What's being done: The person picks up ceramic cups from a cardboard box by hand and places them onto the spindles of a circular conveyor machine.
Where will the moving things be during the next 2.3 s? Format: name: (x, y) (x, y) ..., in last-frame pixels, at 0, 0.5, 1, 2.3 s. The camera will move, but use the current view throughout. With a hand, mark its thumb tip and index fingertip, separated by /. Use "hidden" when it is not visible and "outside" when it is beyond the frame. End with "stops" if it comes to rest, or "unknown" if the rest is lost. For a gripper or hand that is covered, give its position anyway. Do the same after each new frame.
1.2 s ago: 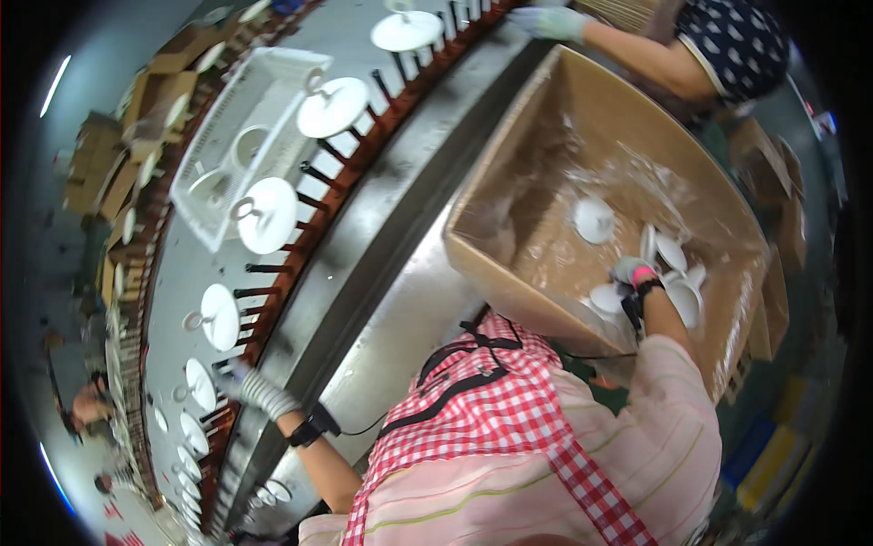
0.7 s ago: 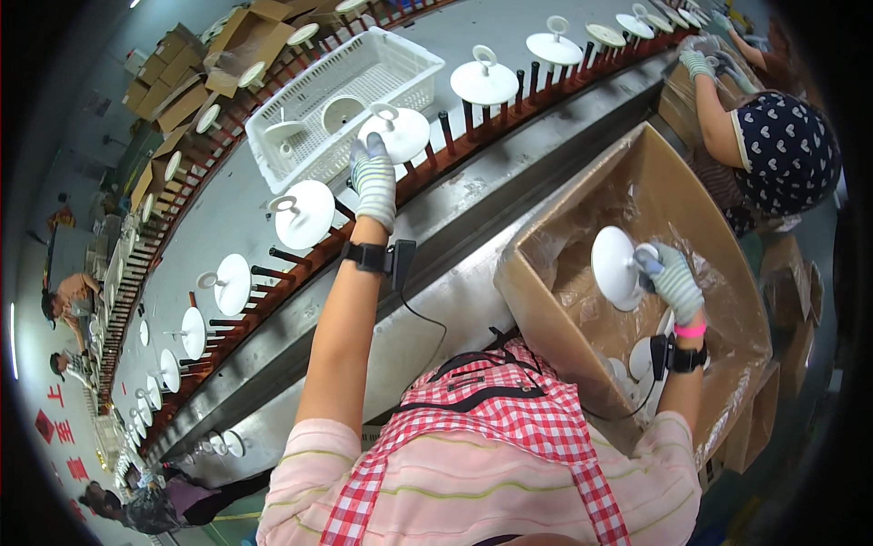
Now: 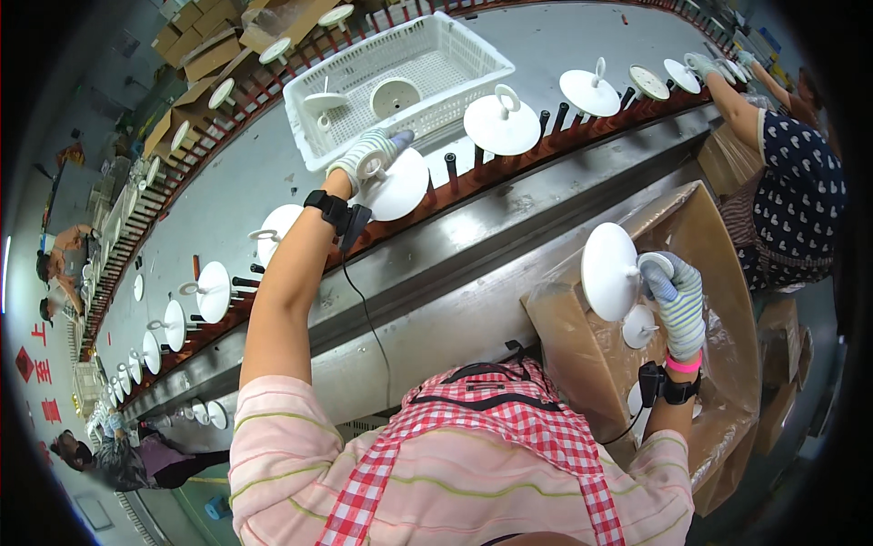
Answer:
white ceramic lid with ring handle: (611, 272) (653, 164) (601, 97) (484, 118)
left hand: (410, 131)/(399, 140) (342, 183)/(339, 156) (275, 262)/(263, 257) (439, 74)/(439, 89)
right hand: (645, 262)/(641, 259) (676, 133)/(669, 138) (610, 71)/(617, 77) (509, 90)/(506, 86)

